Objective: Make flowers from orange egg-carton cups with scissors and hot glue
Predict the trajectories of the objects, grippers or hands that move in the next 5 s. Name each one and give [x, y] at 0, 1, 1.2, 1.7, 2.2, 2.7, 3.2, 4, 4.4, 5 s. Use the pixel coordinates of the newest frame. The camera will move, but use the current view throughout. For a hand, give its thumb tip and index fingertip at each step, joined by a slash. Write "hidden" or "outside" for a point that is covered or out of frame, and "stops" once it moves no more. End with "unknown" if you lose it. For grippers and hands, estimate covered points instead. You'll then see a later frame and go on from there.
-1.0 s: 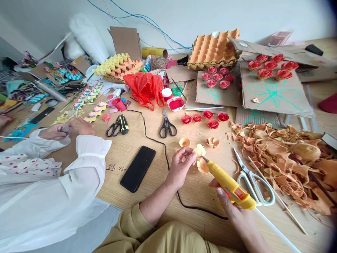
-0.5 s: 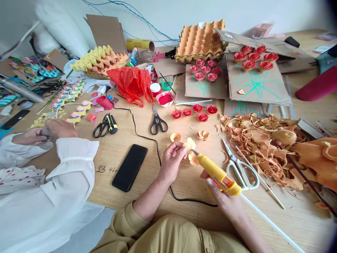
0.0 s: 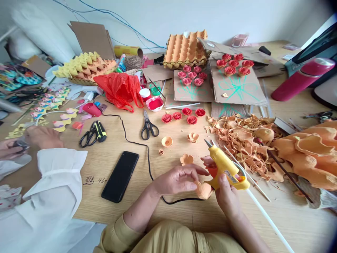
yellow hot glue gun: [225, 167] [189, 145] [189, 146] [189, 149] [190, 150] [193, 151] [203, 158] [216, 170] [209, 176] [209, 175]
orange egg-carton petal cup: [204, 190] [205, 174] [205, 174] [205, 174] [205, 175] [207, 179] [214, 193] [177, 151] stops
long white glue stick: [270, 220] [234, 174] [234, 168] [235, 167] [236, 168] [239, 174] [250, 203] [258, 195] [246, 197] [246, 197]
left hand: [200, 189]/[196, 190] [196, 176]/[194, 176] [197, 176]/[195, 177] [197, 177]/[197, 177] [198, 178]/[199, 178] [201, 181]/[198, 181] [205, 192]/[201, 190] [175, 152]/[174, 157] [172, 150]/[172, 154] [174, 151]/[174, 156]
right hand: [215, 174]/[207, 165] [222, 168]/[218, 160] [226, 164]/[224, 165] [226, 164]/[224, 165] [225, 164]/[225, 166] [225, 167]/[222, 164] [212, 174]/[200, 165] [219, 178]/[201, 169] [215, 187]/[196, 184] [214, 186]/[196, 183]

